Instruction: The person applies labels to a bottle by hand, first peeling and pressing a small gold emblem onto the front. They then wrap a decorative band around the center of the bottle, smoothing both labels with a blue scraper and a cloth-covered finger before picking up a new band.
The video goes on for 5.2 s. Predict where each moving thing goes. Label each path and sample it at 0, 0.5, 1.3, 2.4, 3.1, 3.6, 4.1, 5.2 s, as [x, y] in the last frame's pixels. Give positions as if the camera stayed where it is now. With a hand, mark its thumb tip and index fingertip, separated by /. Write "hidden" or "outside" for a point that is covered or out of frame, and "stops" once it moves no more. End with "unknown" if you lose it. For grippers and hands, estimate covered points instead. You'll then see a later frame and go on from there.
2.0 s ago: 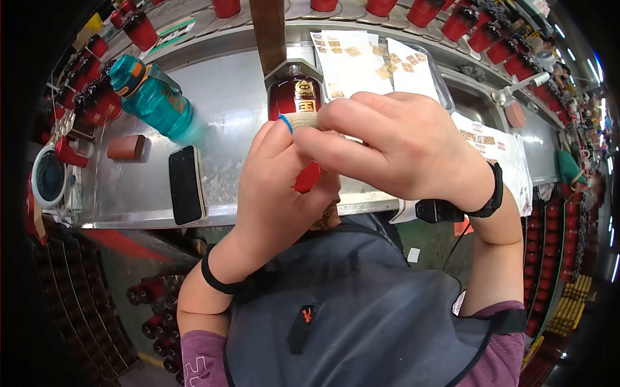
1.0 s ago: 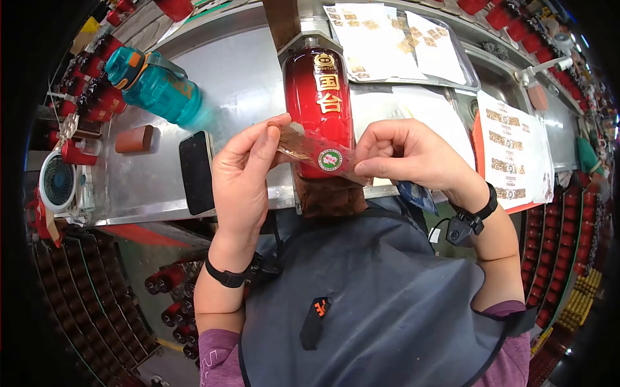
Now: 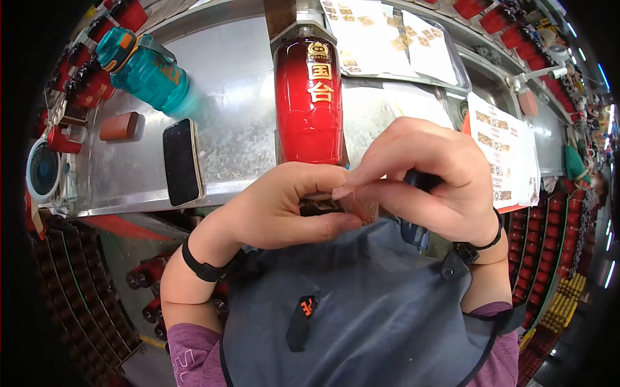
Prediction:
gold decorative band with green emblem: [351, 201] [322, 151] [321, 122] [322, 121] [318, 125] [319, 121] stops
blue scraper: [418, 198] [418, 188] [413, 165] [409, 163] [397, 166] [386, 156] [389, 158] [384, 156]
left hand: [350, 220]/[363, 207] [306, 164]/[301, 144] [290, 122]/[281, 120] [293, 116]/[284, 115] [285, 123]/[279, 112] [331, 174]/[301, 58] [327, 124]/[276, 70] [330, 123]/[311, 83]
right hand: [372, 194]/[354, 185] [386, 143]/[375, 132] [387, 122]/[379, 124] [383, 121]/[374, 124] [372, 125]/[365, 121] [352, 111]/[342, 97] [351, 117]/[348, 120] [352, 116]/[350, 118]

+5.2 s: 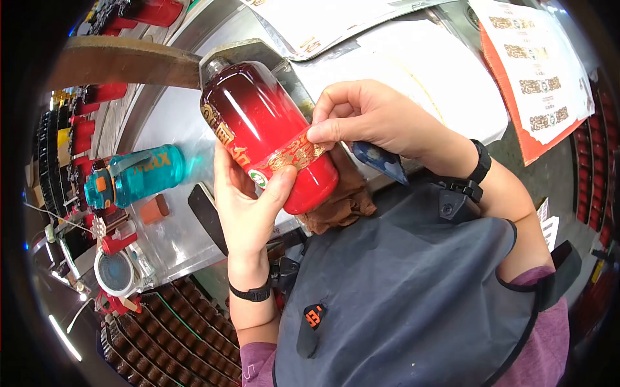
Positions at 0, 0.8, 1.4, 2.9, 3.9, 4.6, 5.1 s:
red bottle with gold lettering: [268, 134] [268, 133] [269, 134] [269, 134] [257, 143] [254, 144] [253, 148]
gold decorative band with green emblem: [283, 162] [284, 159] [283, 159] [281, 157] [274, 165] [272, 168] [267, 174]
blue scraper: [379, 162] [360, 164] [359, 164] [336, 122] [351, 114] [351, 117] [355, 113]
left hand: [290, 163]/[252, 120] [280, 167]/[245, 126] [279, 166]/[245, 126] [270, 171]/[244, 131] [273, 172]/[219, 135] [267, 177]/[218, 147] [261, 192]/[249, 192]
right hand: [313, 135]/[316, 135] [309, 138]/[312, 135] [309, 138]/[310, 133] [336, 115]/[331, 102] [346, 108]/[338, 93] [344, 114]/[336, 95] [353, 107]/[338, 86]

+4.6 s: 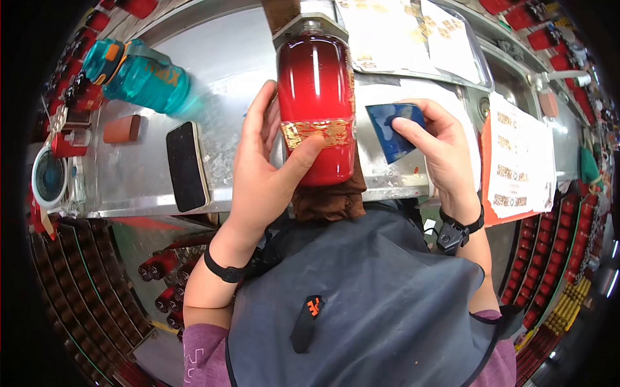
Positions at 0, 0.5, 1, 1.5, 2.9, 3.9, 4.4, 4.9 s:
blue scraper: [395, 130] [399, 128] [397, 134] [397, 138] [380, 178] [373, 176] stops
left hand: [314, 137]/[271, 89] [301, 147]/[286, 143] [300, 147]/[296, 154] [289, 142]/[279, 153] [278, 149]/[271, 151] [326, 128]/[291, 81] [310, 122]/[283, 81] [314, 122]/[289, 79]
right hand: [394, 124]/[391, 109] [402, 123]/[397, 104] [400, 127]/[396, 110] [400, 130]/[396, 112] [339, 147]/[347, 90] [338, 136]/[340, 90] [337, 130]/[340, 88] [336, 128]/[340, 88]

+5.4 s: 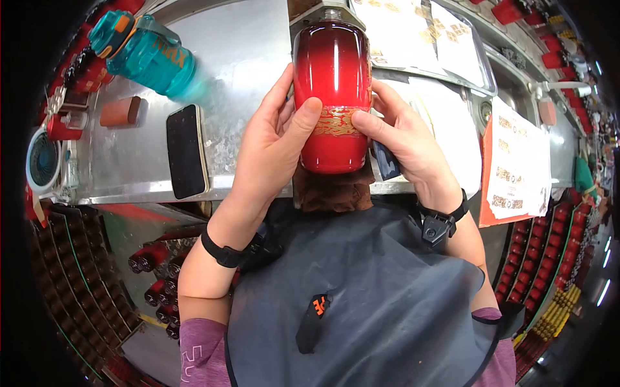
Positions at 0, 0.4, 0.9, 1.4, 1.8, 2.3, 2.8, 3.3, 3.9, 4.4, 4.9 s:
blue scraper: [386, 161] [385, 158] [384, 158] [412, 124] [381, 102] [359, 122] [334, 185] [421, 66] [392, 125] [370, 150] [403, 119]
left hand: [315, 99]/[295, 67] [310, 103]/[293, 70] [303, 102]/[292, 69] [333, 169]/[290, 73] [334, 166]/[294, 71] [340, 163]/[304, 75] [342, 161]/[300, 72] [335, 167]/[295, 76] [353, 173]/[299, 67] [353, 173]/[294, 70] [349, 140]/[290, 58]
right hand: [352, 116]/[353, 76] [352, 113]/[354, 77] [351, 114]/[353, 79] [406, 97]/[391, 77] [372, 115]/[369, 96] [367, 102]/[360, 82] [369, 176]/[334, 164] [399, 89]/[398, 68] [405, 136]/[389, 110] [393, 166]/[369, 137] [415, 92]/[398, 97]

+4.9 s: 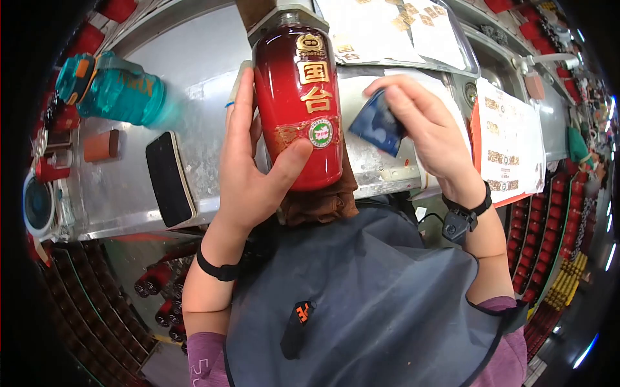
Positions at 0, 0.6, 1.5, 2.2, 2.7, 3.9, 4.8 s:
blue scraper: [378, 123] [359, 171] [359, 168] [397, 135] [409, 144] [386, 154] [380, 162]
left hand: [319, 158]/[249, 75] [311, 127]/[255, 69] [303, 120]/[252, 69] [331, 187]/[272, 96] [319, 195]/[250, 111] [302, 180]/[266, 117] [308, 177]/[255, 103]
right hand: [387, 92]/[370, 99] [327, 138]/[333, 95] [331, 135]/[334, 92] [391, 77]/[374, 117] [405, 83]/[384, 128] [373, 107]/[355, 135] [353, 123]/[346, 128]

